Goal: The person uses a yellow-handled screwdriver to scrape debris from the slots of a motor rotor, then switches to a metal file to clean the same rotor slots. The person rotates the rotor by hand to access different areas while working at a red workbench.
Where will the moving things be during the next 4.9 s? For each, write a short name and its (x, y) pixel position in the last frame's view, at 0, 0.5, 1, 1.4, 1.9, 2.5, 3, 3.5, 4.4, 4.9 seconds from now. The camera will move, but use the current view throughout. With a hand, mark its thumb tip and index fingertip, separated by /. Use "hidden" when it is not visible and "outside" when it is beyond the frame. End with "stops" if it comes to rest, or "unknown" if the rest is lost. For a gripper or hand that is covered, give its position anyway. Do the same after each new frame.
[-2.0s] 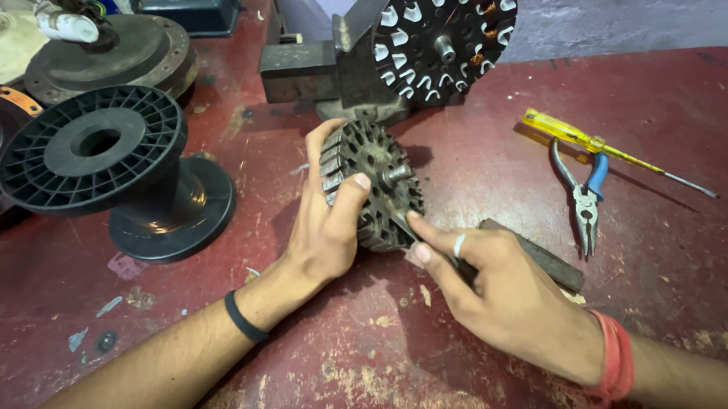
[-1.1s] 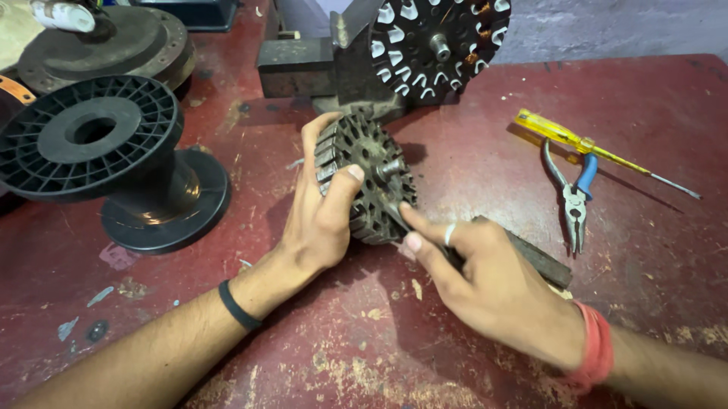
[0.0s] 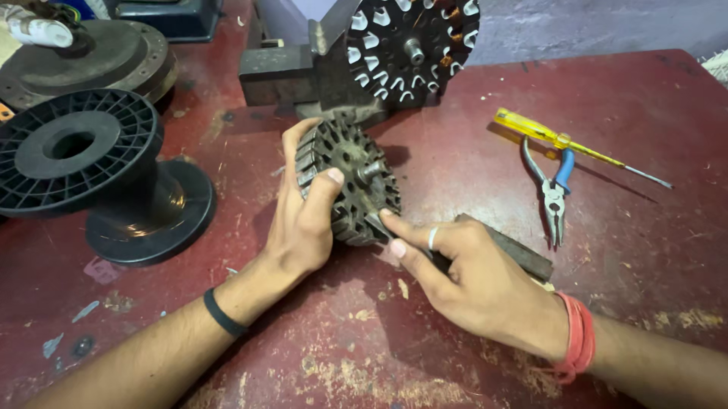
slotted grey metal motor rotor: (348, 180) (348, 179) (346, 177) (349, 183) (354, 195) stops
flat dark metal file: (417, 248) (409, 238) (407, 242) (401, 246) (396, 241) (400, 244) (407, 256) (401, 240) (406, 243) (413, 251)
left hand: (331, 172)/(321, 120) (331, 172)/(322, 120) (327, 168)/(322, 121) (324, 152)/(347, 135) (329, 154)/(353, 153) stops
right hand: (388, 242)/(371, 207) (397, 246)/(376, 211) (398, 250)/(374, 213) (390, 256)/(368, 215) (387, 252)/(363, 214) (385, 254)/(360, 215) (389, 258)/(362, 216) (392, 251)/(366, 211) stops

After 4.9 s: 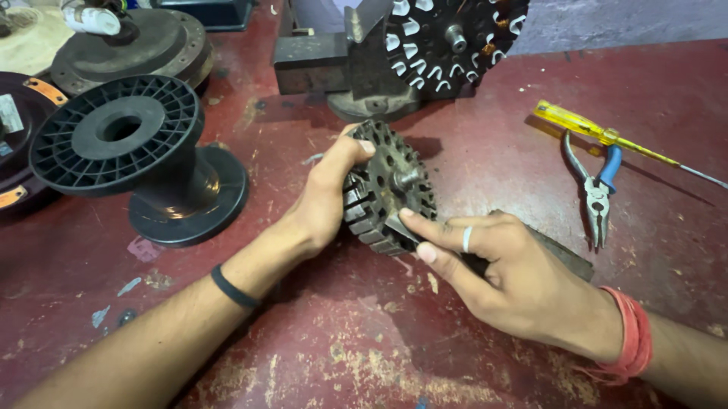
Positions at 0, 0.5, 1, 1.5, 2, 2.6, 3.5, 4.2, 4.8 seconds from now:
flat dark metal file: (442, 248) (430, 227) (440, 244) (437, 239) (439, 241) (441, 245) (506, 240) (496, 240) (498, 246)
right hand: (418, 247)/(392, 203) (422, 242)/(398, 200) (418, 249)/(388, 207) (420, 247)/(392, 205) (421, 252)/(393, 209) (423, 258)/(394, 216) (486, 255)/(478, 215) (474, 254)/(472, 217) (457, 270)/(486, 237)

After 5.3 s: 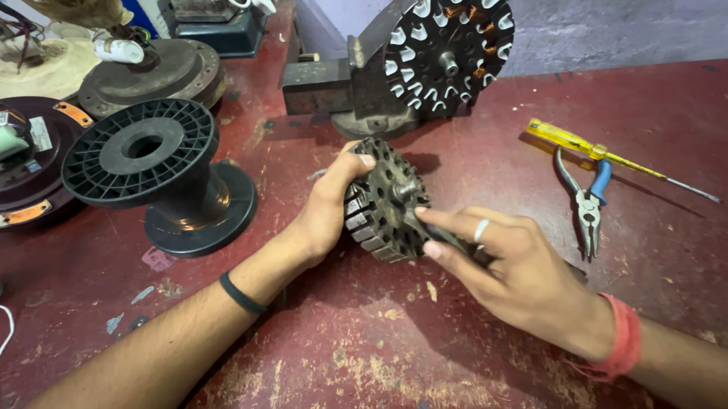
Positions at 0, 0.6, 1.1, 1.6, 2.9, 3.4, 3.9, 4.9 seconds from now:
flat dark metal file: (455, 244) (442, 260) (436, 244) (443, 255) (433, 239) (443, 260) (430, 242) (435, 248)
right hand: (434, 255)/(419, 215) (427, 267)/(401, 219) (419, 251)/(403, 215) (427, 261)/(402, 220) (424, 250)/(403, 214) (419, 256)/(394, 221) (420, 255)/(398, 217) (426, 260)/(401, 222)

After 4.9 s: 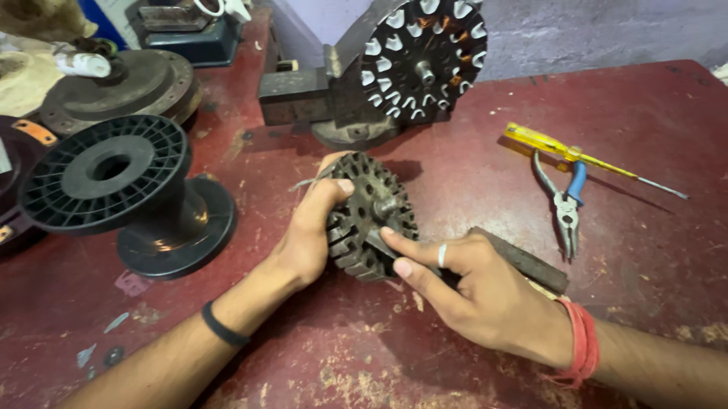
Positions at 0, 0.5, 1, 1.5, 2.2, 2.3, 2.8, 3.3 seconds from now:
flat dark metal file: (420, 262) (427, 270) (427, 272) (420, 266) (423, 266) (417, 258) (429, 268) (471, 228)
left hand: (342, 185)/(367, 167) (341, 185)/(363, 167) (343, 188)/(365, 166) (341, 184)/(365, 171) (343, 181)/(365, 167) (341, 183)/(365, 175) (344, 184)/(368, 173) (329, 154)/(328, 150)
right hand: (411, 276)/(385, 236) (406, 277)/(381, 238) (403, 272)/(378, 235) (409, 276)/(385, 241) (400, 268)/(376, 234) (405, 266)/(382, 228) (405, 269)/(383, 235) (451, 237)/(436, 199)

